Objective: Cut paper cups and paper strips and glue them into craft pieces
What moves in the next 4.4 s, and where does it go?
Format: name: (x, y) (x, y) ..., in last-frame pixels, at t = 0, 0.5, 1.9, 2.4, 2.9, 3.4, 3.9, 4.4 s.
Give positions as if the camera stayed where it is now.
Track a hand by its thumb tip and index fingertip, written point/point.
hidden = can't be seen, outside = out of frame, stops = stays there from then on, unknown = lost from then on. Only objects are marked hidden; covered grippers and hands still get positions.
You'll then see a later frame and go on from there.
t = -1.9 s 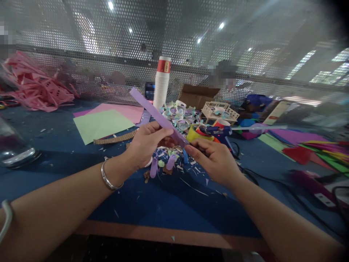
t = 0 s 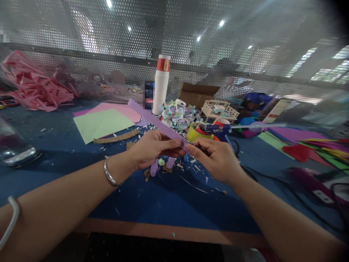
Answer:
long purple paper strip: (158, 123) (161, 121) (162, 129) (162, 129) (163, 130) (166, 132) (168, 136) (171, 136)
left hand: (184, 142)/(185, 146) (181, 136)/(180, 140) (183, 141)/(182, 145) (185, 144)/(183, 147) (184, 144)/(183, 148) (187, 146)/(184, 150) (187, 148)/(185, 150) (183, 144)/(182, 147)

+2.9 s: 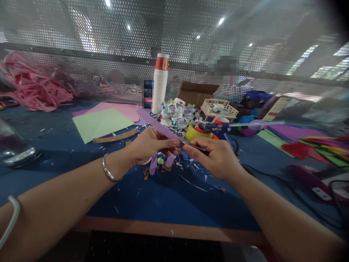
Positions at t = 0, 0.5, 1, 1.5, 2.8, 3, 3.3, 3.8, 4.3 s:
long purple paper strip: (162, 129) (164, 131) (166, 134) (169, 135) (173, 141) (175, 144) (175, 139) (173, 134) (173, 130)
dark-handled scissors: (194, 147) (194, 147) (193, 148) (193, 148) (193, 148) (194, 149) (200, 135) (200, 136) (192, 150)
left hand: (183, 142)/(181, 146) (185, 145)/(183, 148) (185, 147)/(183, 149) (181, 143)/(181, 145) (187, 148)/(184, 152) (189, 152)/(185, 156) (181, 141)/(177, 142) (178, 138)/(177, 142) (177, 135)/(176, 143)
right hand: (184, 147)/(194, 157) (184, 147)/(194, 158) (184, 148)/(193, 158) (184, 148)/(193, 157) (184, 148)/(192, 158) (183, 147)/(190, 156) (192, 137)/(200, 146) (191, 139)/(201, 144) (182, 154)/(194, 160)

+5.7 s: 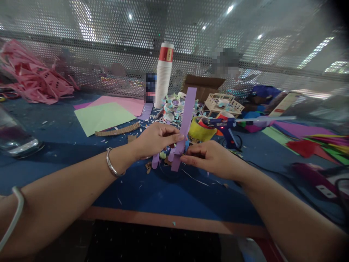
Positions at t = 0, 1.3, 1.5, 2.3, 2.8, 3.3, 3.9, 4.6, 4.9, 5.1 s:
long purple paper strip: (185, 128) (185, 123) (182, 122) (191, 127) (192, 126) (194, 124) (188, 151) stops
dark-handled scissors: (188, 154) (192, 145) (195, 142) (188, 146) (188, 145) (188, 145) (196, 141) (192, 144) stops
pointed purple paper piece: hidden hidden hidden hidden hidden hidden (177, 140) (183, 144) stops
left hand: (187, 137)/(177, 146) (185, 148)/(184, 143) (182, 145)/(185, 135) (184, 155)/(193, 143) (185, 154)/(191, 143) (184, 155)/(191, 139) (179, 142)/(177, 126) (190, 149)/(182, 137) (188, 144)/(178, 140) (190, 144)/(179, 141)
right hand: (179, 158)/(197, 166) (186, 149)/(199, 157) (188, 146)/(199, 156) (187, 147)/(202, 157) (186, 148)/(200, 158) (186, 147)/(204, 158) (187, 142)/(199, 153) stops

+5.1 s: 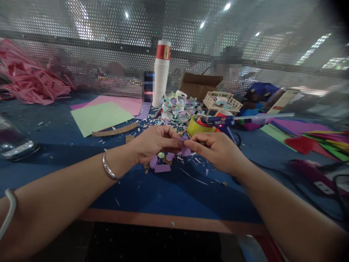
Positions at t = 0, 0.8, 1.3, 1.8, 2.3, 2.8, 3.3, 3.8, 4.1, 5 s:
dark-handled scissors: (190, 143) (193, 140) (197, 136) (196, 136) (195, 137) (195, 137) (192, 140) (191, 142) (190, 140) (195, 147)
pointed purple paper piece: (182, 142) (183, 148) (166, 147) (154, 146) (162, 127) (169, 124) (175, 135) (173, 137) (176, 138) (180, 158)
left hand: (188, 143)/(177, 141) (189, 141)/(175, 139) (180, 136)/(176, 135) (156, 152)/(157, 149) (160, 138)/(162, 138) (171, 128)/(166, 110) (179, 137)/(175, 124) (179, 141)/(176, 127) (183, 143)/(174, 131) (180, 159)/(184, 150)
right hand: (184, 144)/(198, 154) (186, 141)/(192, 154) (186, 137)/(196, 147) (186, 138)/(196, 147) (184, 141)/(195, 147) (185, 138)/(196, 147) (182, 142)/(192, 151) (183, 143)/(195, 153) (183, 143)/(196, 154) (187, 150)/(199, 155)

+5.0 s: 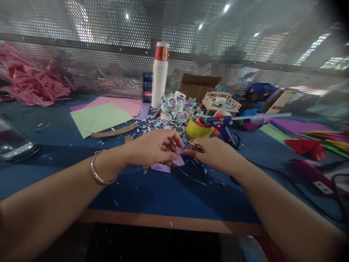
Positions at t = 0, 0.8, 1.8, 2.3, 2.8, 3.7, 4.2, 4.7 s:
dark-handled scissors: (193, 148) (190, 150) (194, 158) stops
blue hot glue gun: (219, 122) (219, 122) (219, 122) (219, 122) (216, 123) (210, 124) (204, 128) (204, 128)
pointed purple paper piece: (178, 159) (170, 180) stops
cardboard craft piece with purple tab: hidden (168, 152) (182, 130) (170, 120) (168, 121) (163, 121) stops
left hand: (178, 160)/(182, 150) (169, 156)/(164, 155) (184, 136)/(178, 136) (174, 125)/(166, 126) (175, 128)/(164, 127) (170, 124)/(162, 128) stops
right hand: (185, 150)/(198, 155) (185, 152)/(196, 155) (183, 142)/(184, 148) (218, 130)/(225, 132) unknown

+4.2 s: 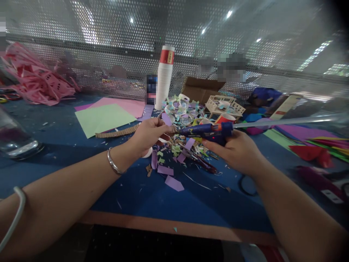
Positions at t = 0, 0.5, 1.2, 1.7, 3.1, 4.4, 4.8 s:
blue hot glue gun: (212, 132) (211, 132) (211, 133) hidden (225, 127) stops
pointed purple paper piece: (174, 183) (174, 183) (174, 183) (174, 183) (174, 182) (187, 143) (188, 143)
cardboard craft piece with purple tab: (168, 124) (169, 123) (170, 124) (170, 122) (171, 123) (177, 131) (178, 132)
left hand: (177, 127)/(166, 131) (177, 128)/(166, 130) (177, 127)/(166, 130) (175, 125)/(167, 129) (174, 127)/(166, 129) (186, 136)/(183, 135) (187, 139)/(184, 138)
right hand: (204, 140)/(214, 149) (204, 141)/(206, 141) (205, 142)/(219, 151) unknown

